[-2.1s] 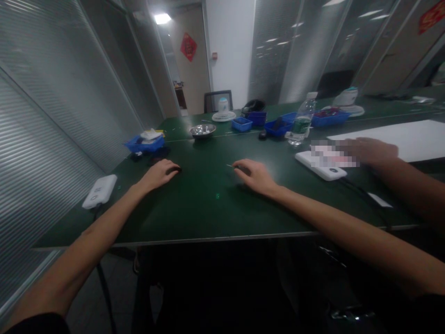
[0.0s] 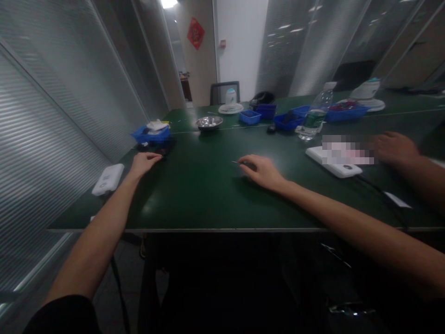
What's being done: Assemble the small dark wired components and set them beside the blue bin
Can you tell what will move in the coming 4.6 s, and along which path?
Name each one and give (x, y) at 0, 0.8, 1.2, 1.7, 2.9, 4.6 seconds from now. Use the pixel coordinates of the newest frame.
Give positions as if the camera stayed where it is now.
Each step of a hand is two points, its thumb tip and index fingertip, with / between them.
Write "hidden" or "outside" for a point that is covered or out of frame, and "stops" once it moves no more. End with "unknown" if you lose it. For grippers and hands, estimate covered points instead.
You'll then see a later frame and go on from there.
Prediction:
small dark component: hidden (164, 158) (174, 160) (231, 171) (231, 175) (151, 161)
left hand: (161, 159)/(160, 158) (161, 159)/(160, 158) (172, 161)/(173, 159) (230, 173)/(232, 171) (229, 178)/(233, 164) (149, 163)/(148, 162)

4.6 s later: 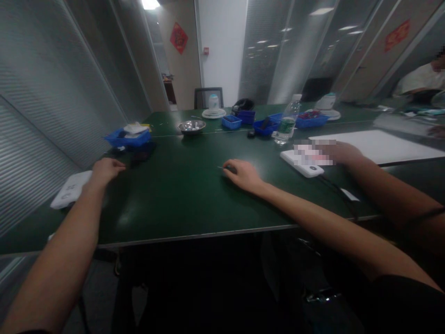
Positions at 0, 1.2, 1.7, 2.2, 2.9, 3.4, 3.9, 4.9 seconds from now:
thin metal pick tool: (222, 167) (221, 168) (220, 169) (212, 178) (212, 179) (217, 168) stops
small dark component: hidden (138, 163) (152, 165) (205, 181) (208, 182) (209, 183) (189, 170) (131, 164)
left hand: (125, 169)/(124, 168) (138, 164)/(136, 161) (153, 165)/(151, 163) (204, 184)/(206, 179) (205, 187)/(209, 179) (206, 187)/(210, 183) (185, 172)/(191, 167) (131, 166)/(133, 160)
right hand: (225, 171)/(224, 169) (224, 172)/(223, 170) (223, 173)/(222, 170) (220, 183)/(215, 179) (217, 183)/(212, 180) (222, 172)/(220, 170) stops

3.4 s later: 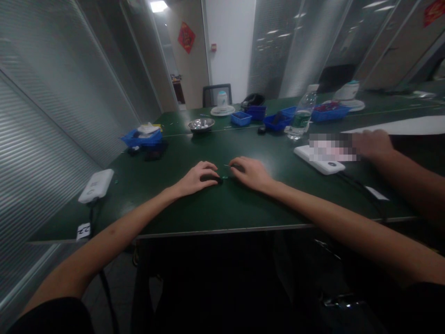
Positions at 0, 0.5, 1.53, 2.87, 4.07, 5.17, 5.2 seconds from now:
thin metal pick tool: (227, 165) (229, 165) (230, 165) (229, 166) (226, 175) (231, 164) (232, 163)
small dark component: (220, 180) (199, 167) (145, 162) hidden hidden hidden hidden
left hand: (217, 184)/(221, 180) (196, 169)/(201, 164) (145, 164)/(146, 158) unknown
right hand: (233, 169)/(230, 167) (233, 169)/(231, 166) (233, 169)/(231, 167) (234, 170)/(231, 167) (232, 178)/(228, 175) (236, 167)/(234, 165) (236, 167)/(235, 165)

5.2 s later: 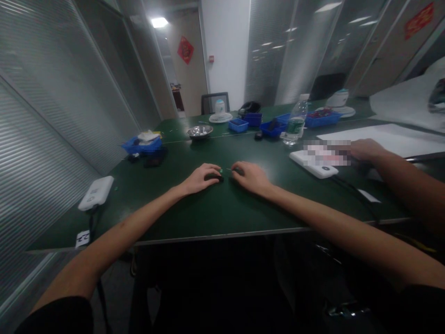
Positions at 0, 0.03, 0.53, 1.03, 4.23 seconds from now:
small dark component: (220, 178) (221, 178) (179, 168) (145, 169) hidden
left hand: (219, 181)/(222, 179) (220, 180)/(223, 178) (177, 170)/(181, 167) (143, 171)/(144, 167) (134, 165)/(134, 164)

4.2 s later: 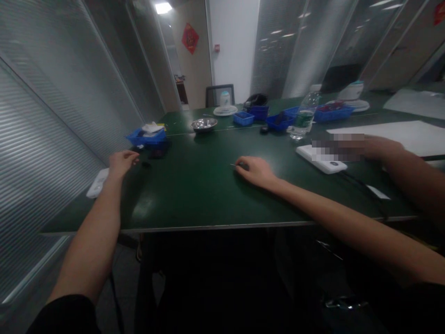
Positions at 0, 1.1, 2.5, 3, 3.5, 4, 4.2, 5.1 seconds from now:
thin metal pick tool: (234, 164) (233, 165) (230, 168) stops
small dark component: (145, 164) (147, 164) (221, 170) (222, 172) stops
left hand: (139, 156)/(139, 155) (146, 165)/(145, 162) (219, 171)/(222, 170) (220, 172)/(223, 171) (221, 174)/(225, 173) (221, 175)/(227, 174) (222, 177)/(227, 175) (221, 175)/(223, 173)
right hand: (237, 168)/(236, 166) (237, 168)/(236, 166) (235, 173)/(232, 169) (234, 176)/(231, 171) (232, 177)/(228, 173) (231, 177)/(226, 173) (230, 177)/(226, 174) (233, 176)/(231, 174)

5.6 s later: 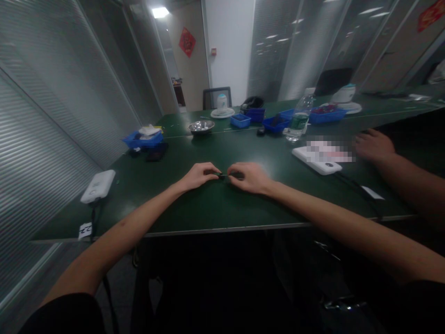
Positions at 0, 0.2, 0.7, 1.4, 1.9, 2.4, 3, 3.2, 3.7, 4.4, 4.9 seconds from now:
thin metal pick tool: (226, 174) (225, 174) (230, 166) (234, 165) (234, 165) (234, 166) (234, 166) (234, 165) (233, 165) (233, 167) (226, 173)
small dark component: (222, 176) (222, 177) (223, 176) (201, 164) (150, 164) (147, 166) (147, 166) (147, 166) hidden hidden hidden
small dark component: hidden hidden hidden hidden hidden hidden hidden hidden (149, 165) (166, 166) (219, 175)
left hand: (219, 178)/(221, 175) (220, 179)/(222, 176) (221, 179)/(226, 168) (199, 167)/(204, 163) (148, 165)/(149, 162) (201, 165)/(208, 159) (194, 158)/(194, 158) (156, 149)/(154, 147) (148, 166)/(147, 164) (164, 168)/(165, 165) (217, 177)/(220, 174)
right hand: (231, 179)/(229, 176) (229, 180)/(225, 176) (234, 169)/(234, 167) (237, 167)/(237, 166) (237, 168)/(237, 167) (237, 168)/(237, 167) (237, 168)/(237, 167) (237, 168)/(236, 167) (237, 168)/(237, 167) (235, 169)/(236, 168) (231, 177)/(228, 174)

